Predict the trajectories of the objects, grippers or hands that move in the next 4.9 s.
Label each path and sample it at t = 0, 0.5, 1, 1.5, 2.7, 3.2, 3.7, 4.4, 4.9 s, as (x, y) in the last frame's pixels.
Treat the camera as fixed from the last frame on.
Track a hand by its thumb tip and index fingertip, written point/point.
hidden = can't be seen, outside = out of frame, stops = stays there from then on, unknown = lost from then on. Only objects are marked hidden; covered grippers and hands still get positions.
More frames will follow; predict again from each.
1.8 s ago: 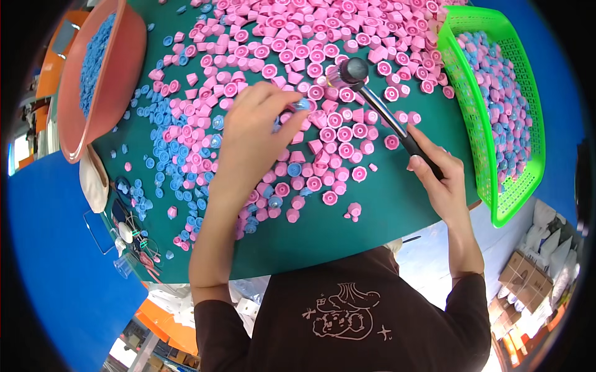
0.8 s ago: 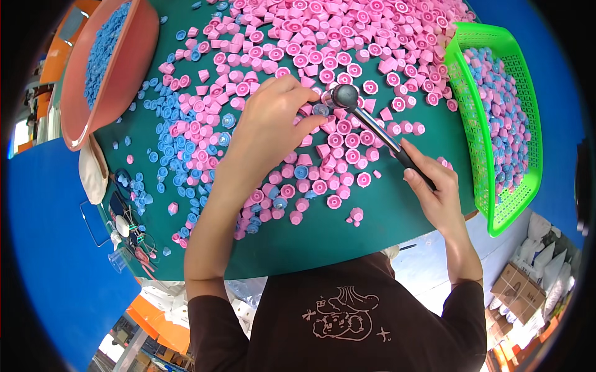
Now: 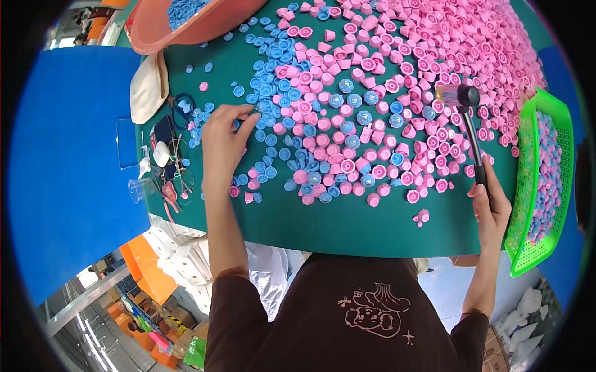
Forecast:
mallet with black grip: (473, 138) (471, 142) (474, 139) (471, 148) (481, 131) (486, 145) (481, 134) (497, 110) (486, 128)
blue plastic cap: hidden (247, 108) (440, 107) stops
blue plastic cap: hidden hidden hidden hidden (260, 90) (440, 86) stops
left hand: (254, 117)/(249, 110) (258, 112)/(253, 102) (442, 117)/(442, 101) (428, 104)/(427, 86) (260, 99)/(251, 85) (433, 91)/(438, 78) (434, 92)/(438, 79) (239, 43)/(234, 40) (275, 37)/(269, 33)
right hand: (478, 185)/(485, 156) (477, 189)/(486, 159) (478, 186)/(488, 158) (478, 194)/(488, 166) (485, 181)/(492, 152) (487, 190)/(496, 165) (486, 178)/(494, 152) (499, 160)/(504, 134) (487, 173)/(494, 148)

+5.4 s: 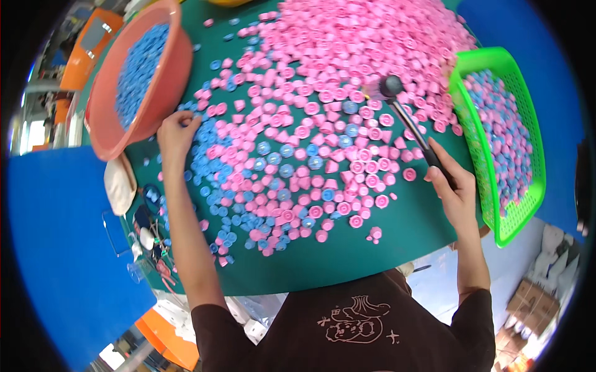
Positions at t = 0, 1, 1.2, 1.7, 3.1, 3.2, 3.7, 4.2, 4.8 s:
mallet with black grip: (412, 127) (409, 135) (406, 138) (419, 120) (422, 139) (421, 142) (415, 155) (447, 140) (421, 147)
blue plastic cap: (187, 121) (369, 112) stops
left hand: (199, 118)/(190, 116) (363, 122)/(359, 104) (336, 118)/(330, 99) (192, 147)/(187, 143) (367, 143)/(370, 128) (373, 141)/(375, 129) (374, 145)/(373, 128) (192, 158)/(187, 152) (210, 159)/(204, 147)
right hand: (429, 169)/(431, 138) (433, 174)/(433, 146) (431, 176)/(429, 146) (438, 162)/(439, 134) (439, 182)/(440, 153) (439, 185)/(441, 156) (435, 194)/(436, 166) (452, 183)/(454, 155) (436, 190)/(438, 160)

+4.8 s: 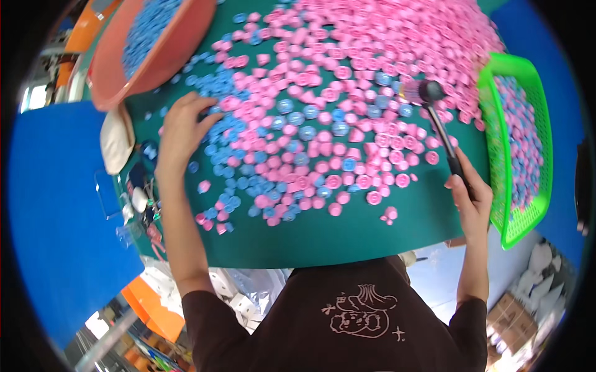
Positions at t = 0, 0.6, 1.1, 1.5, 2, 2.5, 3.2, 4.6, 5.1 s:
mallet with black grip: (442, 132) (433, 152) (421, 162) (416, 169) (431, 142) (430, 146) (426, 136) (442, 157) (431, 174)
blue plastic cap: hidden hidden hidden hidden hidden hidden hidden (366, 144) (394, 141)
left hand: (216, 118)/(211, 105) (371, 145)/(373, 128) (364, 150)/(364, 131) (270, 145)/(263, 128) (218, 135)/(212, 128) (200, 112)/(191, 107) (249, 215)/(214, 189) (349, 148)/(354, 133) (388, 151)/(389, 136)
right hand: (453, 177)/(457, 147) (445, 193)/(450, 164) (440, 204)/(442, 175) (437, 209)/(438, 178) (445, 188)/(447, 158) (442, 188)/(443, 160) (440, 179)/(440, 150) (451, 198)/(457, 170) (442, 212)/(449, 185)

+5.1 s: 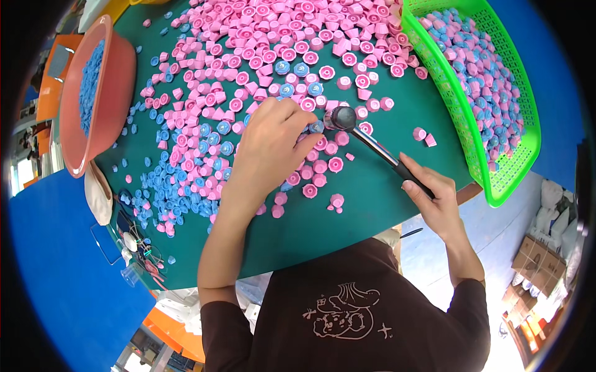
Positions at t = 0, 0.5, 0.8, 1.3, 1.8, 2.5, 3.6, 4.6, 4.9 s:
mallet with black grip: (377, 147) (392, 121) (387, 104) (388, 123) (387, 153) (385, 189) (395, 150) (397, 141) (390, 143)
blue plastic cap: hidden hidden hidden hidden (282, 182) (335, 165) stops
left hand: (316, 138)/(309, 123) (147, 204)/(142, 202) (160, 217)/(155, 214) (170, 213)/(162, 206) (277, 190)/(269, 179) (319, 175)/(313, 160) (173, 200)/(167, 200) (330, 134)/(329, 118) (332, 131)/(329, 114)
right hand: (403, 186)/(403, 154) (416, 167)/(413, 135) (413, 155)/(412, 121) (408, 171)/(407, 135) (409, 195)/(408, 164) (413, 220)/(410, 195) (414, 195)/(416, 161) (417, 184)/(418, 154) (414, 183)/(413, 153)

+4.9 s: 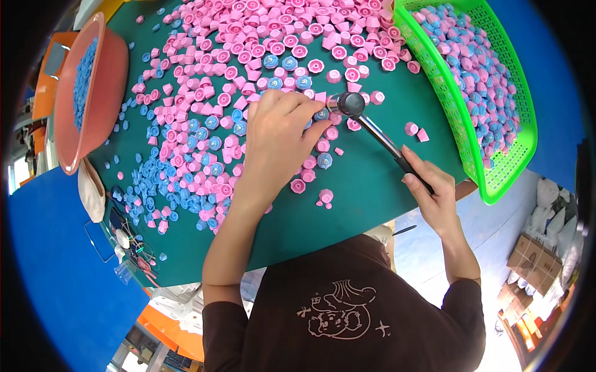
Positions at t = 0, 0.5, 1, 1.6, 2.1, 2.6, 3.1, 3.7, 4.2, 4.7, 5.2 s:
mallet with black grip: (381, 138) (394, 123) (377, 112) (376, 114) (380, 116) (368, 115) (366, 120) (385, 113) (396, 81) (390, 96) (389, 97)
blue plastic cap: hidden hidden hidden (152, 193) (300, 99) (299, 100) (296, 100) stops
blue plastic cap: hidden hidden hidden hidden hidden hidden hidden hidden hidden (129, 177) (314, 64)
left hand: (322, 125)/(319, 108) (142, 185)/(135, 181) (169, 192)/(161, 188) (163, 196)/(152, 189) (300, 111)/(295, 90) (299, 113)/(297, 92) (297, 113)/(294, 92) (128, 187)/(121, 182) (137, 186)/(133, 184) (134, 176)/(128, 176) (317, 73)/(310, 59)
right hand: (406, 178)/(405, 148) (413, 168)/(411, 138) (402, 159)/(400, 124) (401, 161)/(399, 125) (402, 163)/(401, 132) (393, 159)/(390, 127) (393, 162)/(390, 131) (401, 153)/(392, 121) (418, 138)/(417, 103) (411, 146)/(412, 109) (410, 143)/(411, 113)

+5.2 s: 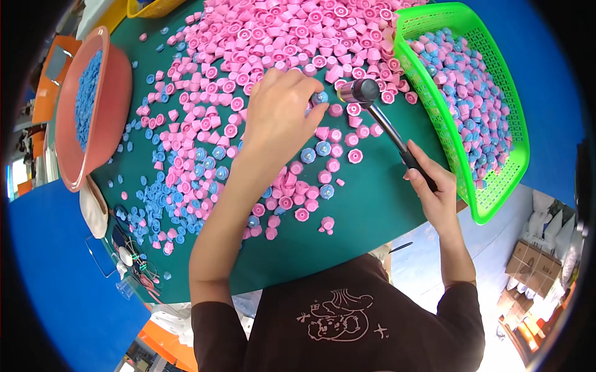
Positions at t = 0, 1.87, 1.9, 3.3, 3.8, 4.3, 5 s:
mallet with black grip: (388, 127) (381, 113) (380, 115) (322, 109) (311, 106) (306, 96) (308, 107)
left hand: (322, 105)/(315, 92) (160, 201)/(154, 204) (159, 201)/(153, 204) (242, 106)/(243, 77) (229, 113)/(228, 80) (234, 109)/(229, 84) (239, 112)/(239, 83)
right hand: (407, 172)/(409, 142) (402, 158)/(400, 126) (401, 159)/(400, 126) (358, 149)/(351, 117) (350, 145)/(338, 112) (344, 140)/(338, 105) (347, 144)/(335, 110)

